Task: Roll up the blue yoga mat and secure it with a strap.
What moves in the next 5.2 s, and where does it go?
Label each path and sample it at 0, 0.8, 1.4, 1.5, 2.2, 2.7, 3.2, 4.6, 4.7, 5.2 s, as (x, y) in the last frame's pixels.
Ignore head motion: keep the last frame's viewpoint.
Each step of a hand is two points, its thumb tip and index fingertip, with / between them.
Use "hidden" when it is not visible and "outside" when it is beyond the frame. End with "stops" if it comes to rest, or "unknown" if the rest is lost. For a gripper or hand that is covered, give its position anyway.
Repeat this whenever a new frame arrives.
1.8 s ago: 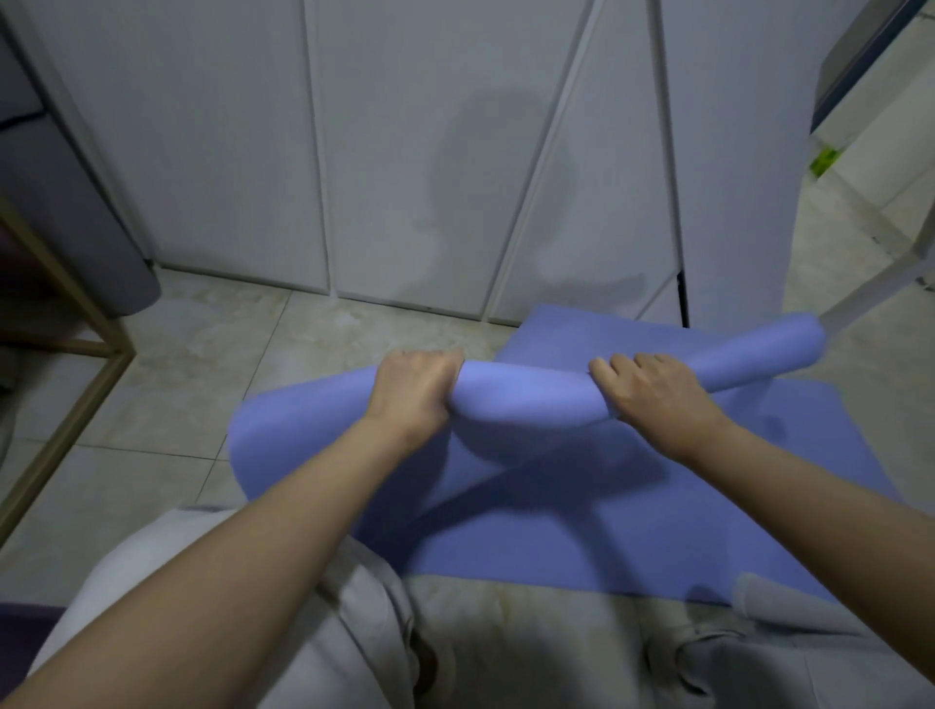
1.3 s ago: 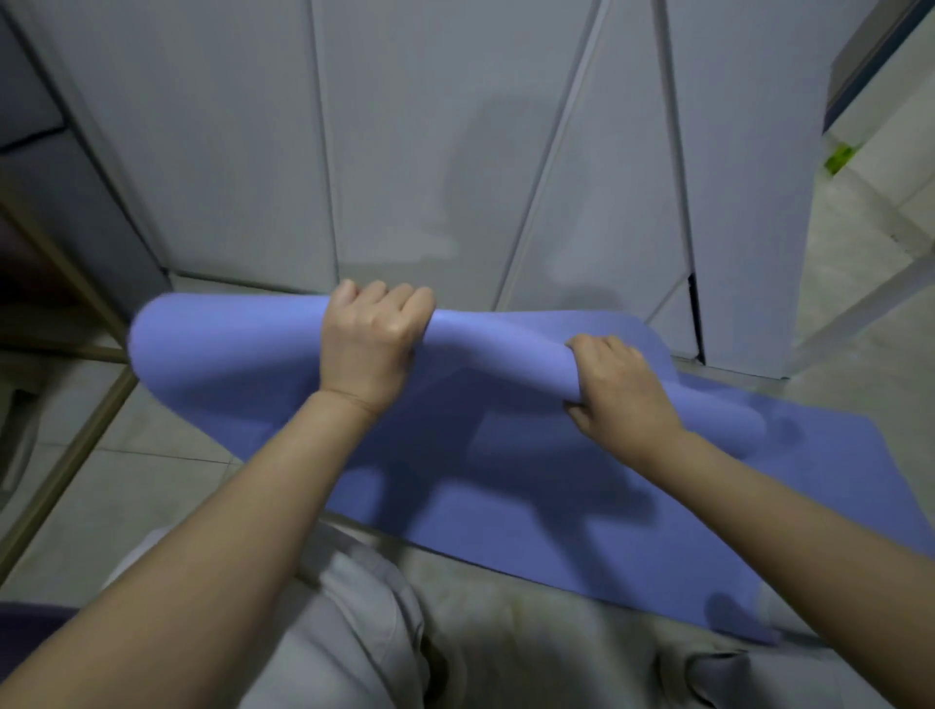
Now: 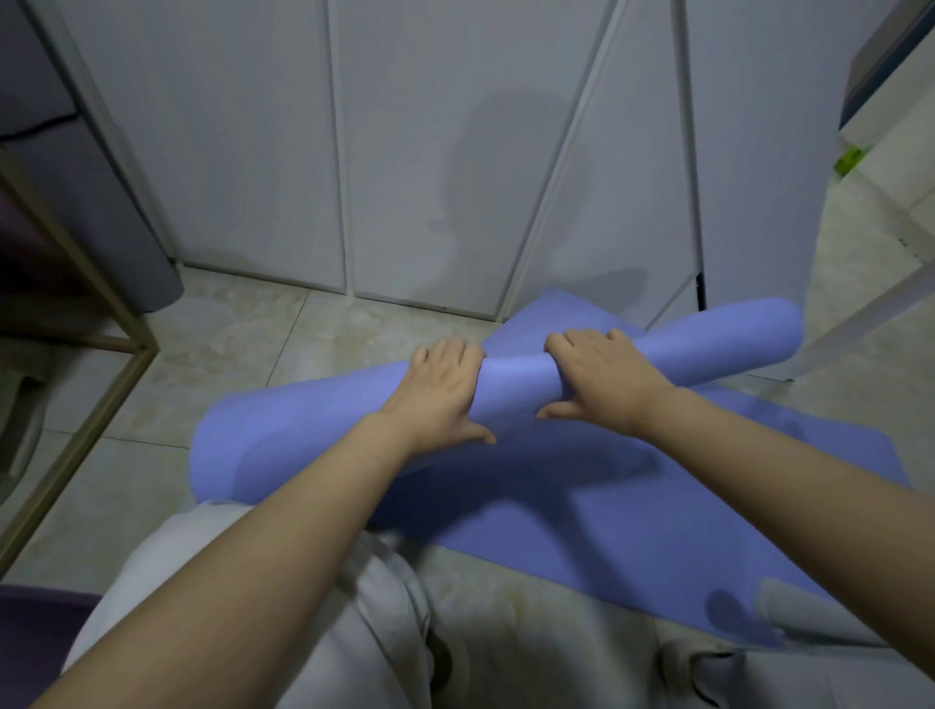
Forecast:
blue yoga mat: (541, 424) (535, 427) (549, 447) (550, 452) (536, 448) (533, 448) (543, 450) (565, 481) (553, 482) (561, 472)
left hand: (496, 427)/(477, 362) (453, 412)/(472, 373) (492, 474)/(482, 442) (490, 478)/(485, 442) (486, 452)/(488, 419) (481, 419)/(490, 384) (497, 460)/(501, 420) (502, 520)/(518, 465) (520, 509)/(526, 449) (533, 484)/(527, 429)
right hand: (534, 407)/(555, 354) (529, 384)/(558, 377) (526, 433)/(544, 393) (522, 435)/(547, 404) (526, 425)/(523, 392) (535, 431)/(537, 410) (539, 422)/(539, 384) (541, 499)/(533, 440) (548, 498)/(541, 446) (556, 484)/(550, 440)

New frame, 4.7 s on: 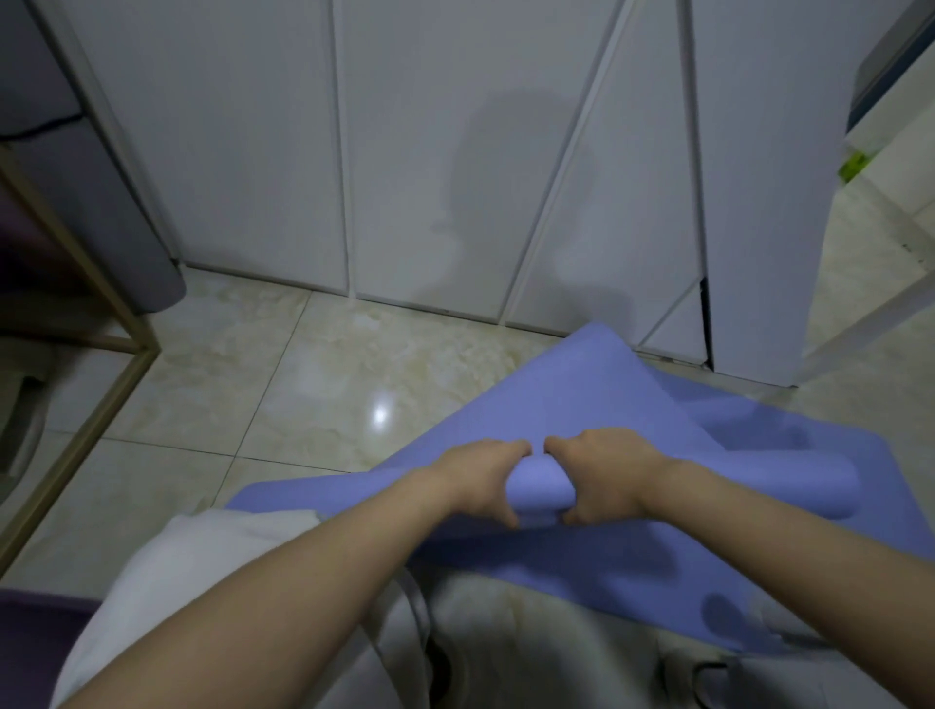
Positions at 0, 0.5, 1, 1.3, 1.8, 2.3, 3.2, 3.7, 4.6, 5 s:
blue yoga mat: (555, 490) (563, 480) (555, 495) (566, 487) (559, 487) (570, 484) (571, 486) (572, 484) (604, 487) (591, 488)
left hand: (522, 517)/(528, 456) (535, 492)/(530, 436) (519, 527)/(530, 464) (523, 473)/(524, 420) (514, 513)/(526, 456) (527, 487)/(530, 419) (543, 508)/(542, 444) (535, 492)/(530, 428) (558, 501)/(548, 420) (530, 495)/(531, 439)
right hand: (550, 507)/(543, 453) (558, 493)/(553, 447) (550, 508)/(542, 450) (555, 487)/(548, 446) (552, 485)/(528, 421) (550, 494)/(552, 435) (582, 510)/(569, 450) (562, 486)/(547, 422) (573, 496)/(578, 445) (558, 461)/(534, 408)

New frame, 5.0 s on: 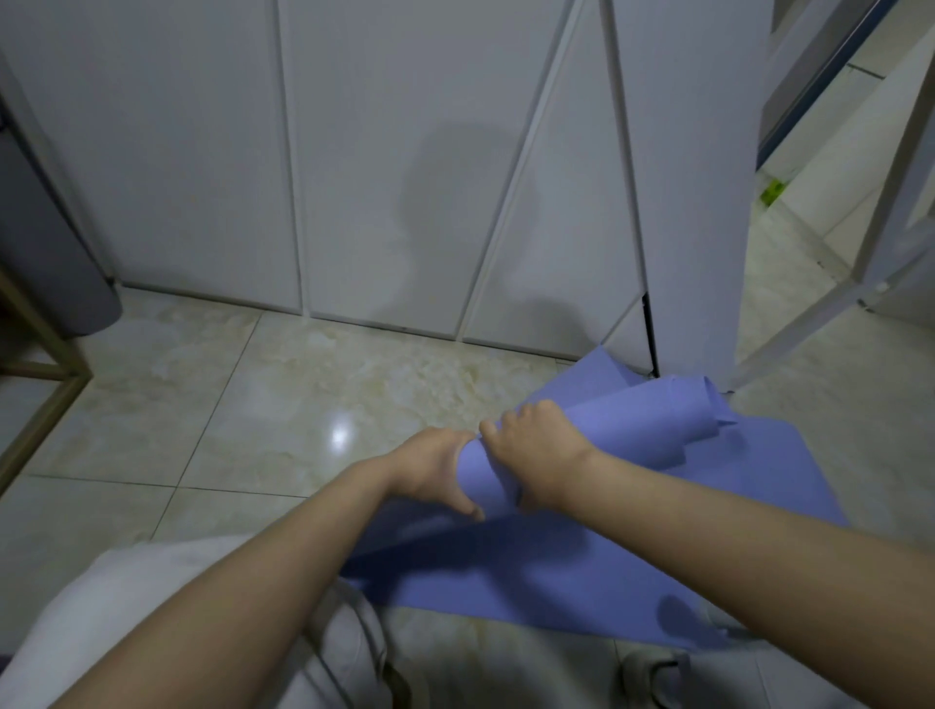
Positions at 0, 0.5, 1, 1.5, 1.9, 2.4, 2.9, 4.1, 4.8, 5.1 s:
blue yoga mat: (541, 497) (556, 497) (545, 495) (536, 485) (547, 483) (547, 487) (592, 495) (671, 505) (645, 504) (648, 505)
left hand: (483, 508)/(484, 452) (509, 513)/(504, 430) (496, 493)/(493, 430) (506, 497)/(503, 423) (515, 496)/(508, 428) (510, 506)/(515, 432) (514, 538)/(515, 452) (593, 573)/(587, 530) (519, 485)/(491, 469) (529, 499)/(499, 480)
right hand: (508, 472)/(485, 422) (524, 507)/(533, 461) (514, 464)/(489, 411) (529, 460)/(505, 410) (539, 481)/(537, 424) (536, 463)/(509, 412) (608, 491)/(590, 413) (681, 581)/(658, 527) (664, 583)/(640, 549) (673, 595)/(646, 556)

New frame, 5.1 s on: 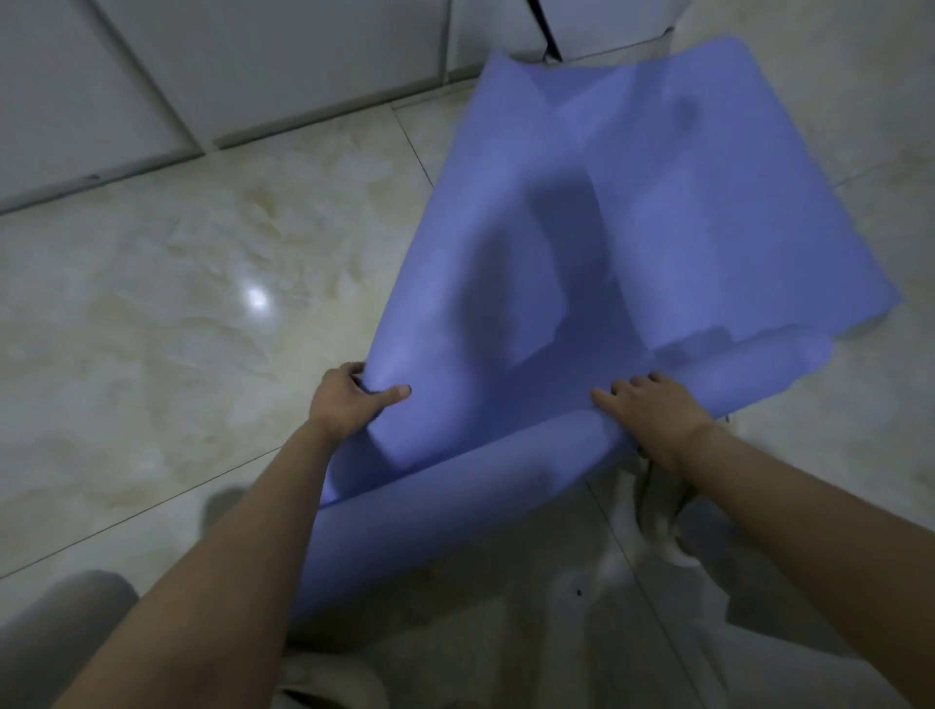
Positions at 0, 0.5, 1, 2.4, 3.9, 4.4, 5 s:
blue yoga mat: (577, 314) (523, 320) (180, 216) (357, 461) (406, 632) (403, 608) (396, 653)
left hand: (407, 386)/(363, 368) (291, 356)/(273, 343) unknown
right hand: (635, 426)/(590, 384) (607, 458)/(577, 394) (512, 378)/(435, 283) (478, 560)/(451, 462) outside/(441, 583) outside/(466, 644) outside/(429, 574)

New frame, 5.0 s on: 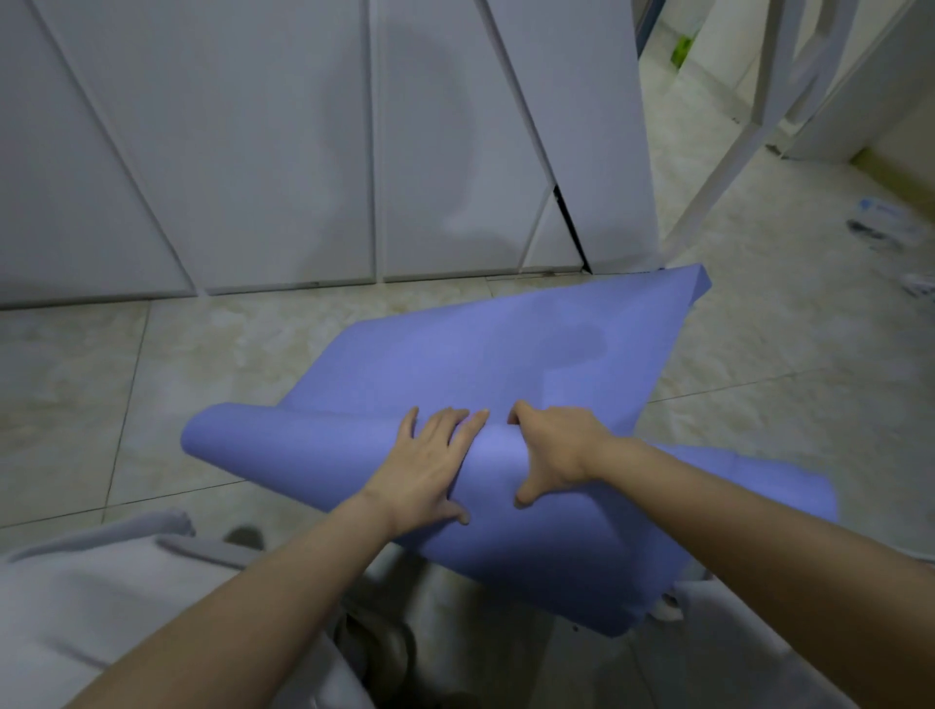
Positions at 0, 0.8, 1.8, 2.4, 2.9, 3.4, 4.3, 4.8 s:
blue yoga mat: (497, 446) (486, 466) (497, 469) (498, 484) (504, 488) stops
left hand: (473, 508)/(482, 400) (465, 514)/(481, 441) (485, 510)/(500, 429) (484, 530)/(492, 413) (482, 539)/(504, 445) (485, 540)/(503, 465) (478, 525)/(496, 453) (492, 521)/(507, 432)
right hand: (512, 496)/(514, 419) (504, 508)/(504, 435) (537, 560)/(534, 458) (506, 511)/(523, 437) (500, 526)/(515, 479) (510, 548)/(514, 450) (505, 522)/(519, 468) (509, 510)/(510, 425)

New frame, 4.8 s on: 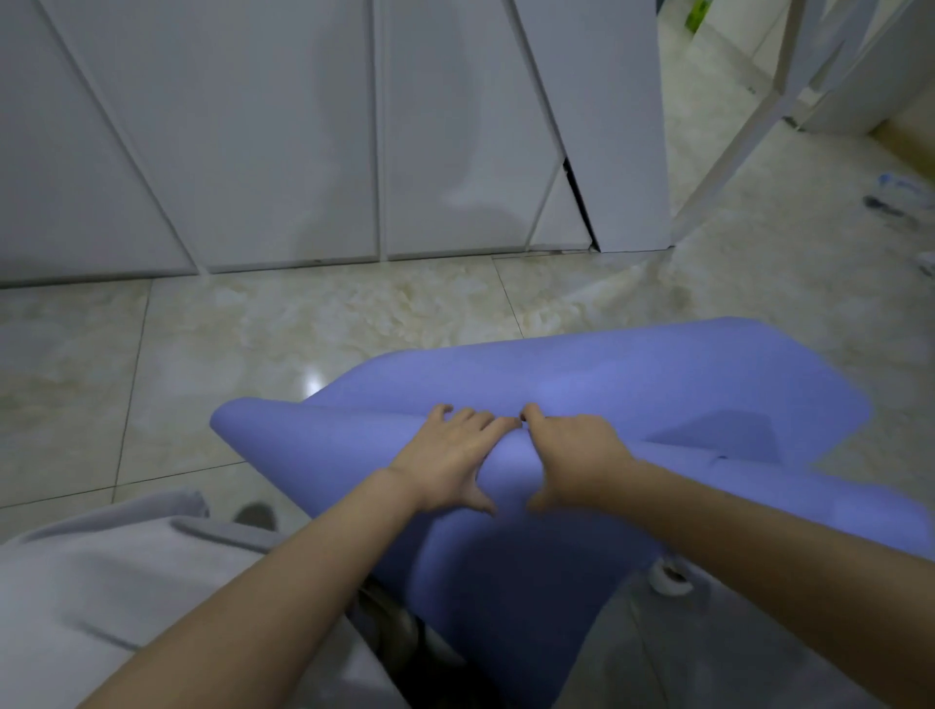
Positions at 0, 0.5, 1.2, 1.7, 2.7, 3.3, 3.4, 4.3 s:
blue yoga mat: (514, 475) (513, 470) (515, 473) (516, 454) (503, 463) (523, 472) (525, 473) (519, 416)
left hand: (503, 503)/(517, 413) (489, 514)/(508, 401) (488, 495)/(506, 406) (482, 479)/(481, 375) (472, 469)/(496, 405) (502, 511)/(511, 396) (506, 505)/(520, 389) (509, 441)/(508, 348)
right hand: (521, 492)/(521, 406) (520, 484)/(523, 419) (522, 496)/(521, 414) (536, 439)/(555, 359) (531, 492)/(526, 404) (548, 483)/(560, 429) (550, 486)/(560, 437) (603, 420)/(569, 353)

